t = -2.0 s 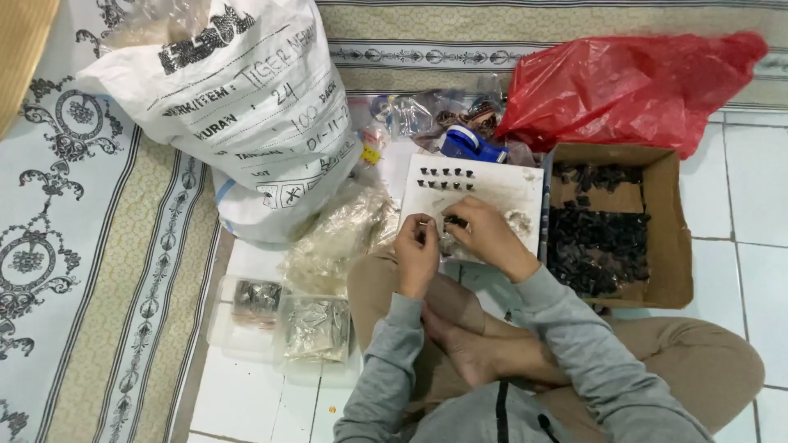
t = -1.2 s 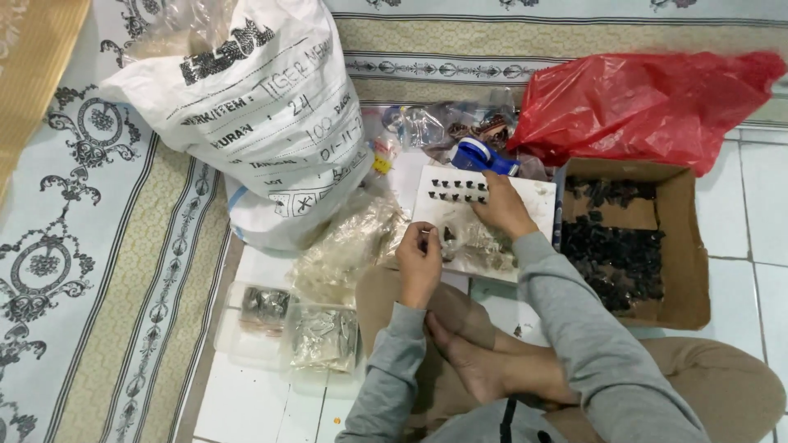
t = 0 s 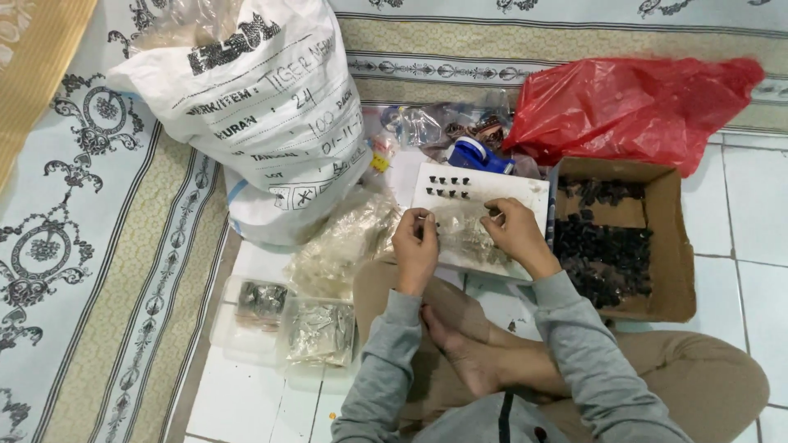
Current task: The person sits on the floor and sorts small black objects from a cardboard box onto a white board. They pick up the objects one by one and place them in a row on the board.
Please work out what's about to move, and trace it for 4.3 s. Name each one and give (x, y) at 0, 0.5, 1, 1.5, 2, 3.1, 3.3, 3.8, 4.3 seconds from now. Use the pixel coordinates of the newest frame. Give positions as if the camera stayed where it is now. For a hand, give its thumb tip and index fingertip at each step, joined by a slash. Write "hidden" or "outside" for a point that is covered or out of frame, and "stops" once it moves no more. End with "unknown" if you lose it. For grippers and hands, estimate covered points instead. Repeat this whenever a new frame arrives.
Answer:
clear plastic bag: (461, 231) (453, 234) (451, 237) (448, 241) (454, 236) (446, 240) (448, 228) (434, 236) (439, 235)
pair of small black clips: (465, 188) (465, 187) (466, 201) (448, 220) hidden hidden hidden hidden hidden
pair of small black clips: (453, 187) (453, 187) (453, 187) (453, 187) (453, 187) (435, 222) hidden hidden hidden
left hand: (428, 217)/(431, 217) (415, 225)/(417, 224) (422, 222)/(424, 223) (427, 217)/(431, 216) (418, 225)/(420, 225) (418, 216)/(423, 216) (410, 218)/(413, 218) (397, 225)/(399, 225) (404, 220)/(406, 221)
right hand: (484, 219)/(486, 204) (455, 203)/(466, 172) (453, 205)/(452, 193) (449, 220)/(441, 210) (454, 208)/(463, 174) (452, 219)/(449, 206) (469, 214)/(470, 203) (429, 200)/(439, 169) (438, 204)/(441, 190)

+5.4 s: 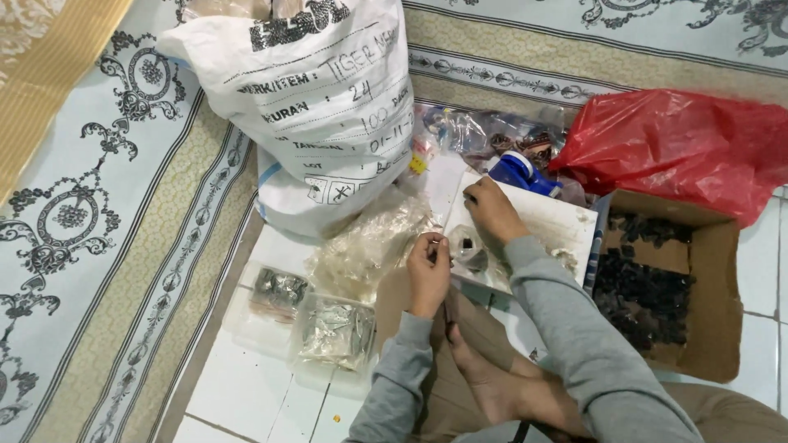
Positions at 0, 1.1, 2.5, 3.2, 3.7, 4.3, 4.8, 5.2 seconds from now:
clear plastic bag: (474, 252) (513, 263) (529, 249) (522, 253) (524, 257) (528, 264) (532, 263) (541, 258)
left hand: (443, 242)/(445, 242) (518, 263)/(522, 262) (523, 263)/(528, 239) (514, 289)/(517, 286) (513, 296)/(517, 291) (545, 310)/(527, 277) (528, 242)/(512, 226) (531, 298)/(534, 276)
right hand: (466, 204)/(463, 195) (512, 264)/(507, 247) (552, 288)/(545, 270) (547, 292)/(546, 287) (547, 295)/(544, 283) (550, 297)/(543, 277) (549, 298)/(546, 278) (552, 301)/(554, 278)

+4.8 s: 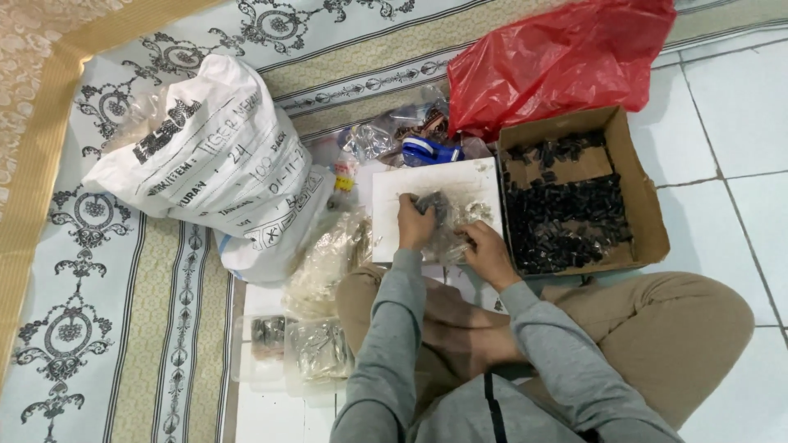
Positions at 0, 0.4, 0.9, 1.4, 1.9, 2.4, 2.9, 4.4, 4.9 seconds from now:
left hand: (430, 207)/(414, 199) (442, 252)/(437, 233) (440, 257)/(438, 238) (427, 209)/(404, 201) (440, 200)/(417, 171) (457, 222)/(447, 193) (450, 269)/(438, 241) (449, 279)/(443, 257) (446, 267)/(446, 260)
right hand: (467, 247)/(456, 230) (465, 248)/(459, 227) (469, 246)/(454, 232) (472, 248)/(452, 231) (474, 249)/(458, 230) (471, 252)/(456, 239) (469, 256)/(468, 241) (466, 283)/(455, 241) (468, 256)/(457, 250)

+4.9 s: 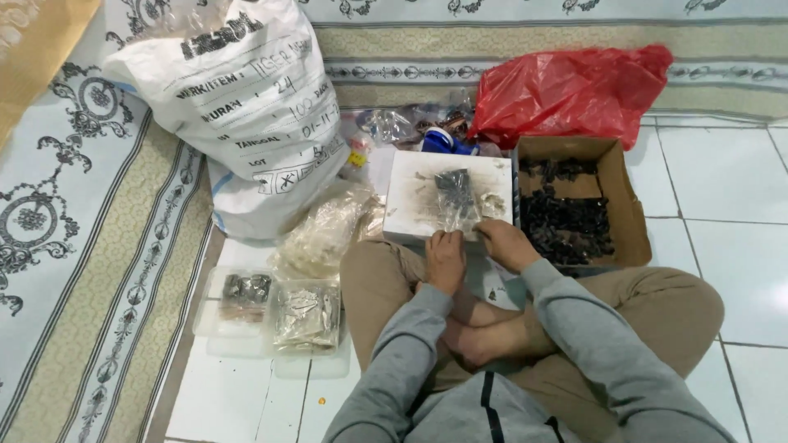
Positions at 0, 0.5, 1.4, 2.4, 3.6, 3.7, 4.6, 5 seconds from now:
clear plastic bag: (456, 201) (460, 196) (465, 196) (461, 184) (456, 182) (454, 181) (447, 180) (445, 180)
left hand: (460, 244)/(461, 237) (461, 228)/(460, 230) (461, 240)/(458, 225) (457, 207)/(461, 194) (488, 216)/(470, 194) (489, 215)/(469, 194) (482, 211)/(462, 192) (479, 210)/(460, 190)
right hand: (485, 234)/(473, 230) (481, 224)/(478, 220) (482, 234)/(479, 221) (473, 198)/(477, 198) (490, 180)/(489, 178) (492, 163)/(493, 160) (464, 143)/(465, 145) (468, 142)/(469, 141)

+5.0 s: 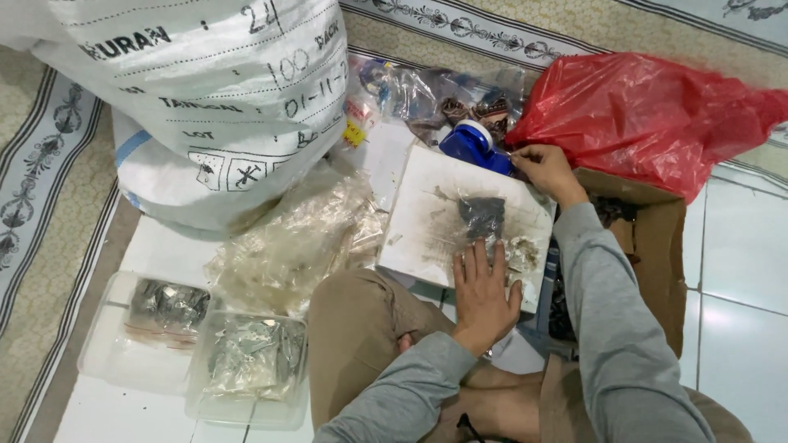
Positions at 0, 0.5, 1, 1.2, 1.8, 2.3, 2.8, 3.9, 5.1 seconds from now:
clear plastic bag: (481, 221) (483, 222) (482, 219) (484, 220) (485, 219) (486, 212) (487, 220) (502, 260) (512, 257)
left hand: (519, 280)/(499, 244) (519, 284)/(501, 246) (518, 282)/(494, 243) (519, 282)/(494, 244) (515, 299)/(500, 257) (508, 292)/(493, 253) (518, 291)/(501, 250) (484, 250)/(492, 254) (500, 284)/(502, 246)
right hand: (513, 160)/(512, 155) (524, 173)/(528, 163) (531, 167)/(532, 157) (542, 198)/(543, 191) (494, 237)/(503, 220) (493, 227)/(510, 215) (508, 241)/(532, 230) (521, 243)/(516, 243) (504, 284)/(519, 250)

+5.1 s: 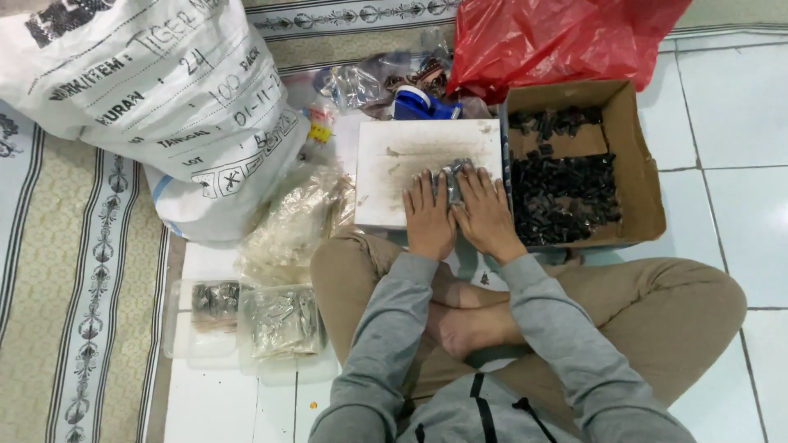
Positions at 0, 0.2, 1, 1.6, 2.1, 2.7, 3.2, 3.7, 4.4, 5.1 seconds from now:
clear plastic bag: (453, 182) (448, 182) (451, 191) (464, 191) (466, 194) (357, 236) (292, 327) (291, 321) (323, 323) (323, 323)
left hand: (453, 209)/(442, 176) (442, 197)/(409, 176) (430, 213)/(407, 195) (431, 209)/(418, 198) (419, 214)/(419, 220) (326, 280)/(328, 272) (287, 361)/(253, 351) (320, 348)/(305, 329) (448, 242)/(443, 218) (544, 186)/(544, 183)
right hand: (453, 207)/(458, 174) (471, 194)/(487, 164) (475, 187)/(480, 182) (479, 185)/(487, 179) (485, 182)/(490, 179) (358, 218)/(358, 214) (292, 313)/(286, 309) (308, 333)/(310, 333) (568, 203)/(575, 192) (596, 188)/(587, 199)

